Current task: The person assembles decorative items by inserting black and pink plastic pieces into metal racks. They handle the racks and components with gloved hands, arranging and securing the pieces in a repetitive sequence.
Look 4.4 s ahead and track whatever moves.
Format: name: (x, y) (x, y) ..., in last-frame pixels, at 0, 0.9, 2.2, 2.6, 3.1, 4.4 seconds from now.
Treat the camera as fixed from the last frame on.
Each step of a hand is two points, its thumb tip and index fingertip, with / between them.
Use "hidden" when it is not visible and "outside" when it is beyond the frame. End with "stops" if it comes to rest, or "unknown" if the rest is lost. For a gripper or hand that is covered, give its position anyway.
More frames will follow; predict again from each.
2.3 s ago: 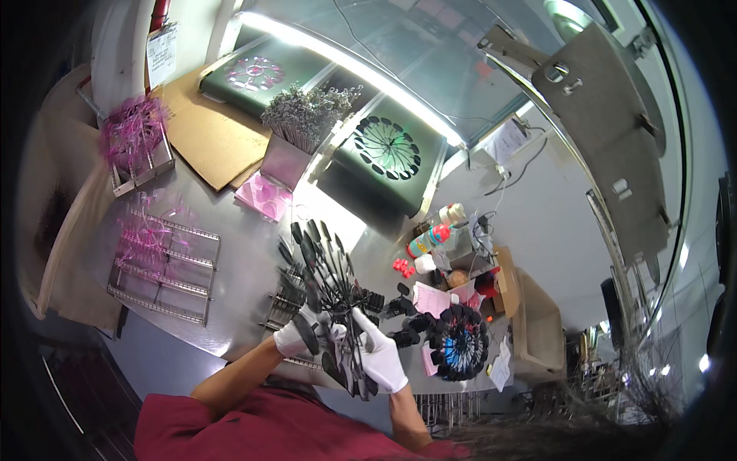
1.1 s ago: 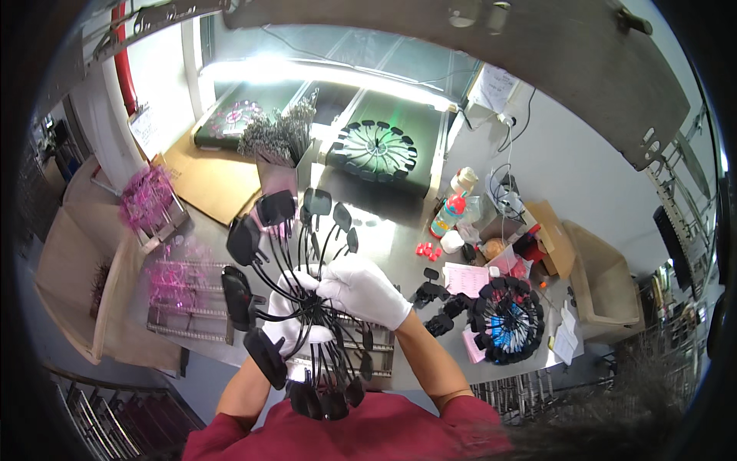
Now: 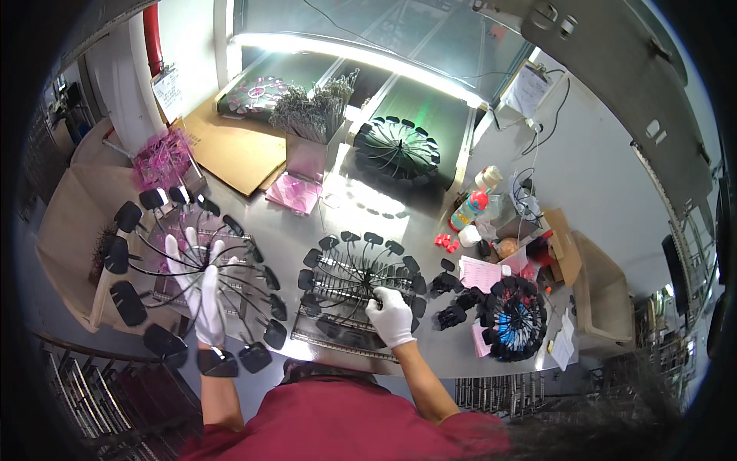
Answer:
black lens wheel: (203, 272) (359, 288) (310, 304) (301, 313) (295, 335) (255, 333)
black lens wheel: (364, 280) (361, 297) (306, 305) (297, 315) (292, 339) (251, 335)
black lens wheel: (397, 150) (397, 150) (397, 150) (397, 150) (397, 150) (402, 208)
left hand: (214, 267)/(174, 237) (280, 313)/(285, 306) (298, 332)/(314, 291) (293, 360)/(310, 328) (287, 367)/(298, 336) (255, 324)/(254, 316)
right hand: (373, 299)/(378, 291) (373, 315)/(380, 308) (360, 275)/(381, 238) (381, 303)/(379, 276) (460, 292)/(447, 270) (407, 216)/(411, 215)

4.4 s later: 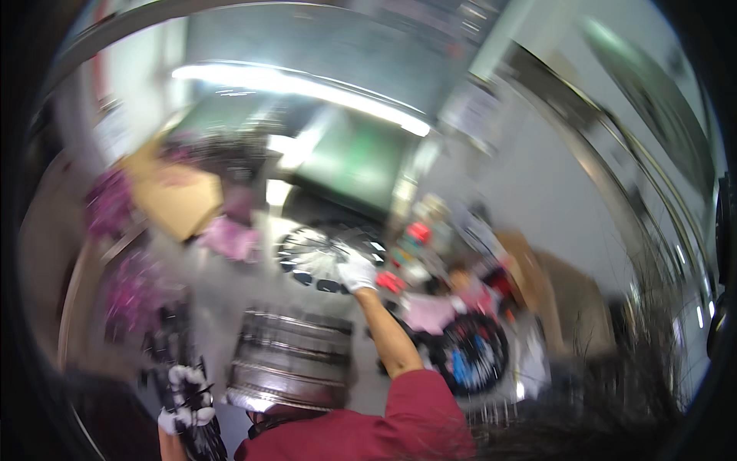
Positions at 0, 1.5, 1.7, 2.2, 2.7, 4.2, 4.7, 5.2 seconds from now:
black lens wheel: (188, 392) (159, 452) outside (134, 420) (157, 386) (193, 408) (200, 431) outside
black lens wheel: (188, 392) (172, 449) (162, 460) (151, 413) (168, 378) (201, 399) (200, 417) (207, 444)
black lens wheel: (329, 254) (469, 352) stops
stack of black lenses: hidden hidden hidden (210, 428) hidden hidden (256, 459) (291, 457)
left hand: (186, 384)/(186, 375) outside/(197, 437) outside/(202, 436) (167, 424)/(162, 386) (185, 400)/(179, 380) (212, 403)/(207, 395) (203, 415)/(197, 405) outside/(187, 430)
right hand: (341, 258)/(348, 255) (195, 408)/(185, 379) (198, 411)/(186, 388) (221, 416)/(214, 395) (231, 449)/(220, 434) (222, 455)/(215, 442) (262, 460)/(254, 453) outside/(275, 457)

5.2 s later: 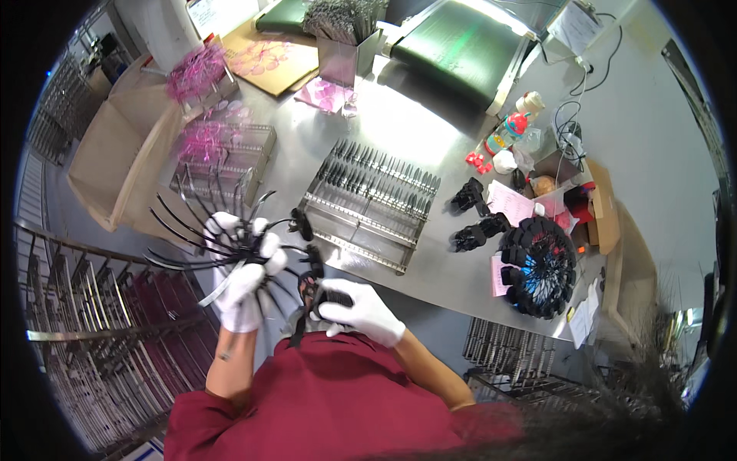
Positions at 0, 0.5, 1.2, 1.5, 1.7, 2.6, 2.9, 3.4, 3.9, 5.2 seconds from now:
black lens wheel: (248, 250) (239, 269) (83, 145) (83, 145) (83, 145) hidden hidden hidden hidden hidden
black lens wheel: (248, 250) (248, 270) (87, 147) hidden hidden hidden hidden hidden hidden hidden
stack of black lenses: (333, 300) (301, 278) (251, 232) (224, 212) (253, 213) (226, 222) (314, 190) (338, 201) (422, 222) (400, 230)
left hand: (258, 269)/(234, 216) (271, 287)/(238, 239) (202, 194)/(206, 183) (269, 244)/(276, 212) (276, 256)/(291, 201) (238, 220)/(247, 218) (250, 220)/(259, 220) (309, 238)/(315, 220) (391, 244)/(399, 198) (345, 235)/(365, 221)
right hand: (323, 309)/(316, 297) (298, 293)/(296, 272) (283, 241)/(267, 208) (228, 261)/(254, 194) (270, 249)/(287, 210) (310, 201)/(310, 189) (330, 218)/(340, 184) (380, 251)/(397, 217) (417, 247)/(429, 224) (407, 261)/(418, 234)

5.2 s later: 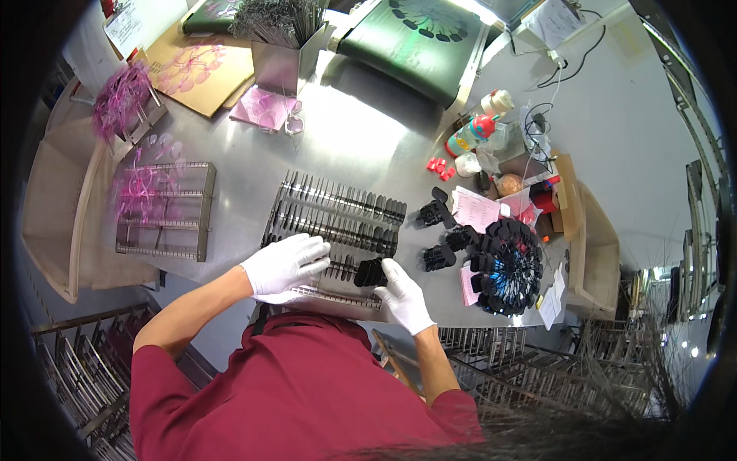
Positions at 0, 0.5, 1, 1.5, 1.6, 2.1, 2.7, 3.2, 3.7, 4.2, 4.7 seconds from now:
stack of black lenses: (368, 273) (334, 259) (312, 257) (312, 257) (312, 257) (312, 257) (312, 257) (312, 257) hidden hidden hidden
metal rack with black lenses: (334, 240) (334, 240) (334, 240) (334, 240) (334, 240) (334, 240) (334, 240) (331, 235) (339, 241) (347, 246) (350, 245)
thin metal rod: hidden hidden (295, 124) (290, 109) (273, 126) (177, 169) (205, 229) (206, 248) (178, 224) (203, 229) (214, 242)
left hand: (311, 281)/(328, 263) (315, 288)/(332, 263) (286, 145)/(293, 126) (276, 130)/(286, 125) (265, 132)/(278, 122) (179, 170)/(182, 150) (199, 229)/(199, 214) (206, 237)/(205, 224) (154, 197)/(153, 197) (178, 182)/(179, 188) (174, 200)/(176, 204)
right hand: (377, 291)/(384, 262) (347, 284)/(345, 254) (349, 297)/(346, 267) (356, 288)/(354, 265) (365, 274)/(367, 246) (360, 280)/(357, 256) (355, 286)/(355, 269) (326, 304)/(329, 282) (337, 297)/(337, 284) (358, 303)/(359, 288) (368, 298)/(363, 283)

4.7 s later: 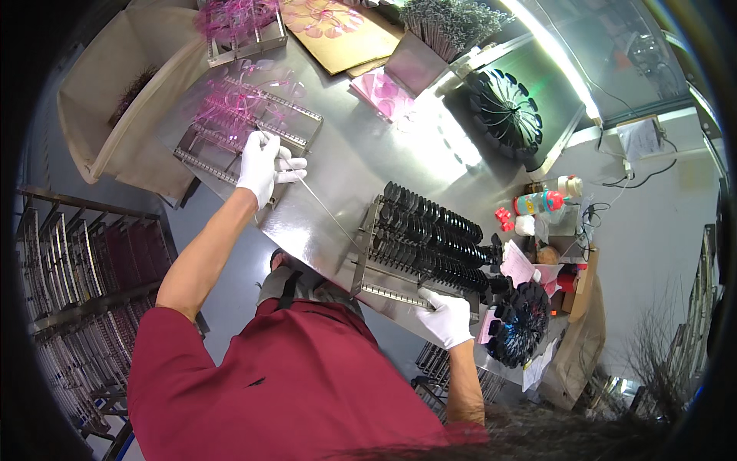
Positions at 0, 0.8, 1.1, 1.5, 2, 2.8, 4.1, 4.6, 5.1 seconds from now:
black lens wheel: (504, 111) (504, 111) (504, 111) (504, 111) (504, 111) (464, 151) hidden hidden (433, 205)
metal rack with black lenses: (420, 254) (424, 252) (430, 246) (424, 242) (405, 231) (413, 221) stops
thin metal rod: (317, 198) (316, 227) (322, 213) (371, 262) (360, 242) hidden hidden hidden hidden
pink lens wheel: (240, 104) (240, 104) (240, 104) (240, 104) (240, 104) (240, 104) (240, 104) (240, 104) (258, 98)
pink lens wheel: outside outside outside outside outside outside outside outside (208, 51)
left hand: (275, 135)/(274, 139) (253, 180)/(260, 181) (275, 169)/(283, 171) (338, 239)/(345, 237) (335, 225)/(329, 231) (347, 239)/(348, 220) (153, 126)/(161, 124) (160, 148)/(168, 148) (215, 72)/(246, 51)
right hand: (418, 306)/(419, 292) (423, 307)/(426, 290) (427, 300)/(433, 284) (426, 299)/(426, 282) (385, 286)/(390, 272) (460, 167)/(473, 161) (382, 22)/(388, 23) (383, 2)/(393, 4) (262, 91)/(265, 85)

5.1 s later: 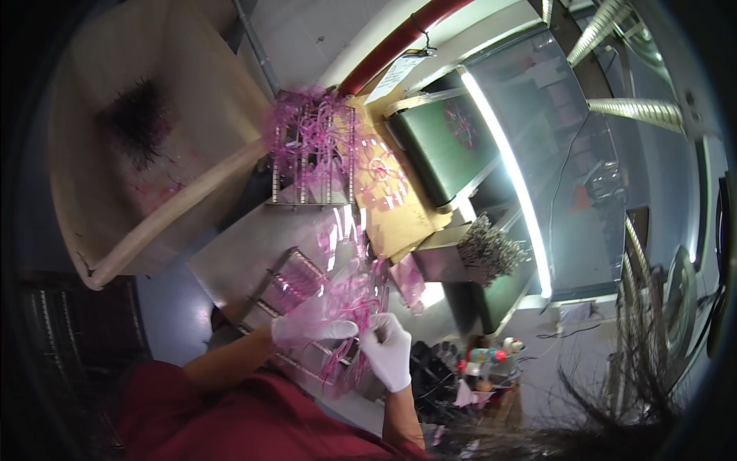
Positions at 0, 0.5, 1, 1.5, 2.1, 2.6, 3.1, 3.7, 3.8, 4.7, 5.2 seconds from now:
pink lens wheel: (346, 309) (280, 267) (223, 336) (259, 424) (230, 376) (246, 367) (194, 258) (157, 152) stops
pink lens wheel: (359, 309) (281, 272) (228, 348) (267, 435) (233, 381) (247, 369) (194, 259) (157, 152) stops
stack of pink lenses: hidden hidden (390, 424) (404, 439) outside (287, 439) (302, 364) (320, 344) (273, 345) (327, 331) (303, 320)
left hand: (351, 320)/(356, 271) (302, 331)/(293, 288) (285, 460)/(280, 446) outside (270, 445)/(267, 433) (252, 388)/(284, 392) (271, 326)/(228, 365) (188, 213)/(162, 139) (267, 327)/(263, 244) (328, 369)/(342, 320) (312, 339)/(322, 317)
right hand: (368, 324)/(372, 320) (381, 373)/(376, 360) (351, 434)/(352, 423) outside/(368, 427) outside/(315, 460) (305, 446)/(296, 420) (341, 352)/(283, 334) (299, 357)/(311, 326) (276, 351)/(285, 323) (300, 370)/(319, 337) (342, 361)/(354, 335)

